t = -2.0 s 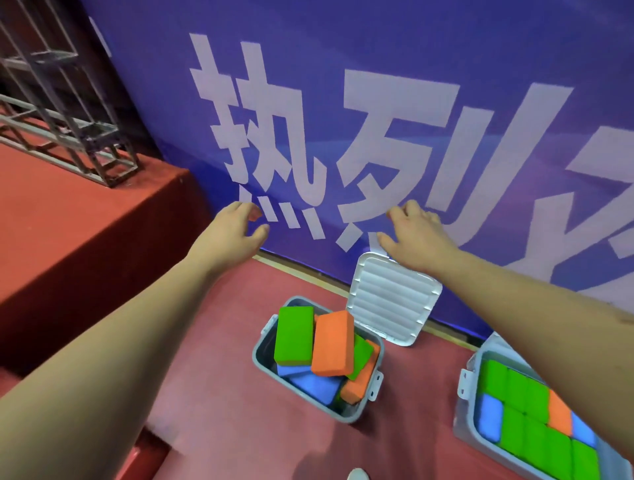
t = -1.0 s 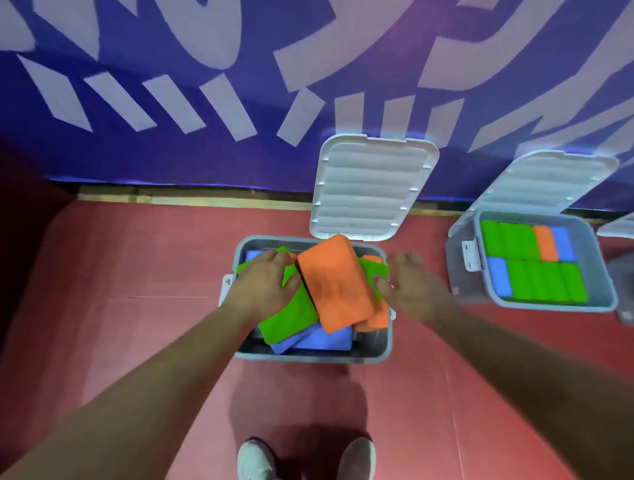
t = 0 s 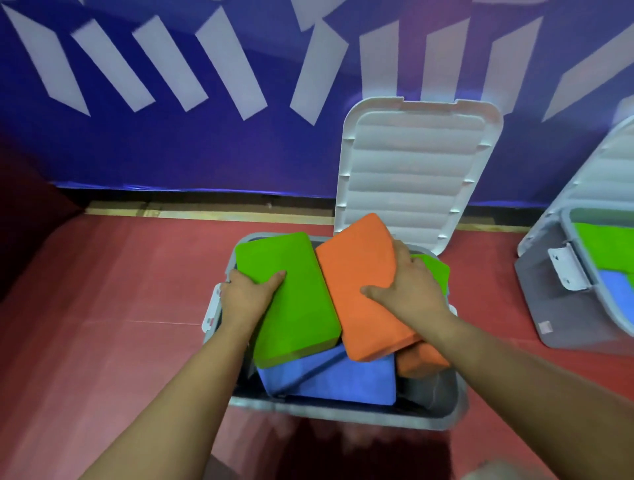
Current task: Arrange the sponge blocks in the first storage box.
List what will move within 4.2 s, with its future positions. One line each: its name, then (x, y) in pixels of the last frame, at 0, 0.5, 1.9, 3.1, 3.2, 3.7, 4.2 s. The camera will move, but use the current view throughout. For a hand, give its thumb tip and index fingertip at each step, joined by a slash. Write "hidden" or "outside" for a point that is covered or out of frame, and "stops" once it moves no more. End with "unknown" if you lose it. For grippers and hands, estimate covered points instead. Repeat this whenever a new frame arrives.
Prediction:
green sponge block: (289, 297) (310, 262) (407, 266) (352, 271) (342, 263) stops
orange sponge block: (369, 285) (410, 266) (467, 300) (419, 294) stops
blue sponge block: (297, 368) (297, 368) (297, 368) (290, 344) (295, 342) (255, 254) (277, 240)
left hand: (288, 269)/(248, 276) (296, 238)/(271, 237) (404, 245)/(366, 231) (282, 324)/(259, 313) (276, 321)/(255, 315) (229, 261)/(199, 268) (259, 268)/(229, 244)
right hand: (360, 289)/(395, 240) (416, 260)/(437, 222) (434, 230)/(449, 230) (324, 318)/(324, 291) (339, 309)/(344, 275) (348, 299)/(364, 264) (344, 303)/(361, 267)

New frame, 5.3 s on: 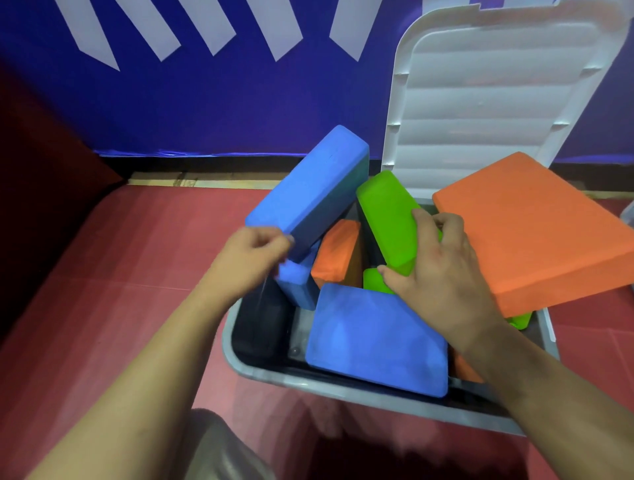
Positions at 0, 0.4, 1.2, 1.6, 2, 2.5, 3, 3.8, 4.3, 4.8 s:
green sponge block: (394, 220) (393, 218) (401, 226) (398, 229) (420, 259) (382, 312) (343, 315) (325, 325) (327, 330) (331, 331)
blue sponge block: (378, 338) (380, 337) (280, 290) (259, 307) (272, 308) (269, 312) (267, 312) (281, 318) (289, 318) (296, 323)
left hand: (289, 239)/(280, 260) (354, 335)/(327, 318) (275, 253)/(234, 224) (264, 281)/(200, 232) (295, 286)/(240, 235) (293, 284)/(257, 238) (297, 291)/(270, 239) (307, 300)/(272, 260) (315, 309)/(278, 264) (315, 308)/(284, 269)
right hand: (382, 270)/(418, 214) (386, 266)/(417, 211) (391, 265)/(424, 211) (387, 266)/(420, 212) (407, 209)/(447, 184) (365, 200)/(360, 222) (344, 258)/(362, 241) (337, 307)/(344, 310) (339, 314)/(343, 315) (340, 324)/(342, 324)

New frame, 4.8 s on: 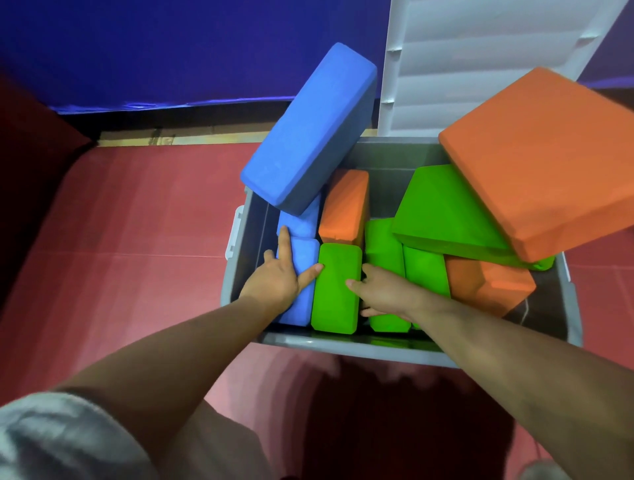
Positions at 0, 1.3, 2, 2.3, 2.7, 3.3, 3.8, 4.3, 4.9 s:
green sponge block: (337, 287) (359, 298) stops
orange sponge block: (543, 161) (543, 161) (543, 161) (519, 171) (439, 112) (318, 184) (296, 174) (310, 226) (310, 226)
blue sponge block: (311, 129) (294, 116) (325, 222) (315, 264) stops
blue sponge block: (299, 281) (289, 303) stops
green sponge block: (451, 218) (451, 218) (451, 218) (451, 218) (451, 218) (451, 218) (489, 198) (361, 65) (296, 141)
left hand: (318, 265)/(280, 226) (232, 151)/(248, 151) (333, 202)/(307, 183) (489, 185)/(466, 194) (414, 117)/(386, 112) (305, 177)/(291, 139) (371, 187)/(346, 145) (312, 65)/(266, 66) (254, 122)/(215, 96)
right hand: (344, 280)/(346, 279) (399, 158)/(392, 177) (425, 168)/(423, 155) (595, 123)/outside (497, 120)/(518, 135) (413, 168)/(427, 159) (506, 177)/(573, 150) (421, 102)/(479, 84) (358, 168)/(389, 116)

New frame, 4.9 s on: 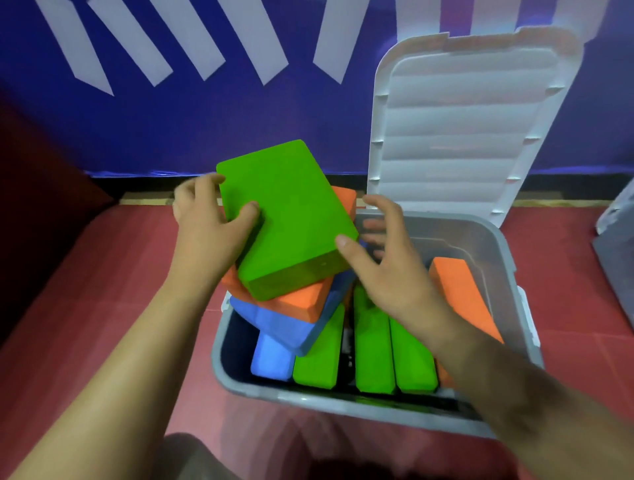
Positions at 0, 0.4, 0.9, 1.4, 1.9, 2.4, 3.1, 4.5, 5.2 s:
green sponge block: (373, 344) (373, 344) (379, 328) (387, 321) (385, 318) (382, 289) (383, 277) (385, 274) (377, 268)
green sponge block: (413, 356) (413, 356) (412, 326) (420, 337) (420, 327) (418, 296) (419, 288) (427, 290) (421, 282)
orange sponge block: (464, 302) (464, 302) (464, 302) (464, 302) (464, 302) (464, 302) (450, 333) (465, 284) (462, 289)
left hand: (255, 201)/(227, 180) (429, 331)/(421, 325) (400, 342)/(359, 341) (401, 298)/(386, 297) (369, 317)/(364, 276) (392, 341)/(379, 281) (389, 322)/(401, 278) (377, 301)/(418, 268) (399, 307)/(410, 272)
right hand: (332, 240)/(358, 202) (423, 297)/(433, 295) (388, 347)/(404, 359) (419, 294)/(414, 316) (407, 331)/(426, 283) (403, 314)/(430, 277) (408, 310)/(445, 274) (443, 294)/(470, 262) (462, 317)/(461, 279)

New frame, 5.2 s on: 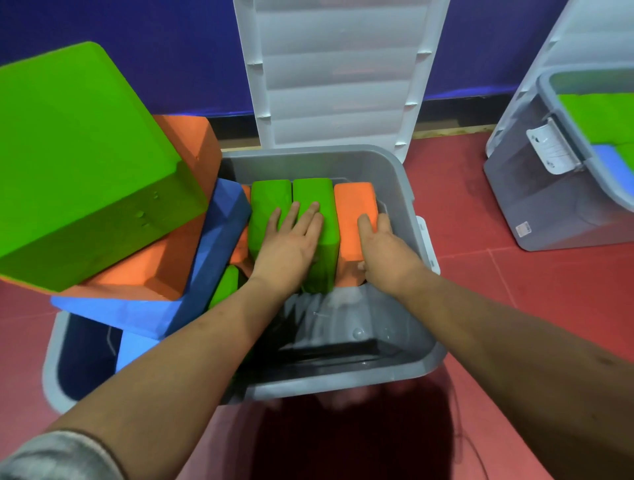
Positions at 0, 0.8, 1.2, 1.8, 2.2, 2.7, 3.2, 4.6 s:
orange sponge block: (154, 252) (154, 252) (154, 252) (103, 201) (110, 197) (115, 204) (135, 203) (350, 291)
green sponge block: (84, 166) (79, 145) (100, 44) (306, 286) (250, 300) (262, 312) (261, 318) (251, 345)
green sponge block: (317, 228) (245, 246) stops
orange sponge block: (357, 228) (338, 239) stops
left hand: (305, 260)/(310, 219) (107, 146)/(60, 88) (91, 118)/(32, 86) (172, 226)/(137, 182) (181, 231)/(141, 190) (159, 207)/(143, 184) (135, 200)/(59, 192) (277, 272)/(264, 234)
right hand: (367, 258)/(364, 217) (190, 106)/(225, 161) outside (259, 194)/(296, 205) (218, 281)/(250, 227) (247, 291)/(283, 243) (248, 305)/(279, 288) (315, 190)/(336, 204)

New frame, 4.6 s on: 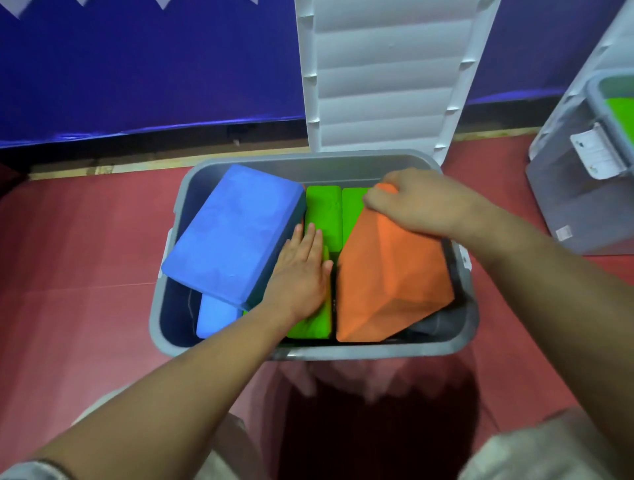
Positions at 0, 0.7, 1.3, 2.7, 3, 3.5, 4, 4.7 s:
orange sponge block: (391, 272) (366, 289) (355, 295) stops
blue sponge block: (235, 236) (235, 236) (235, 236) (272, 193) (347, 184) (439, 271) (398, 297) (402, 303)
left hand: (326, 257)/(316, 226) (326, 264)/(323, 237) (328, 265)/(327, 239) (265, 187)/(229, 199) (327, 189)/(312, 205) (366, 295)/(350, 232) (362, 295)/(349, 234) (262, 228)/(248, 206)
right hand: (366, 190)/(382, 201) (353, 238)/(359, 233) (348, 274)/(365, 291) (283, 217)/(307, 183) (368, 155)/(376, 132) (407, 202)/(435, 215) (368, 235)/(390, 224) (372, 232)/(395, 209)

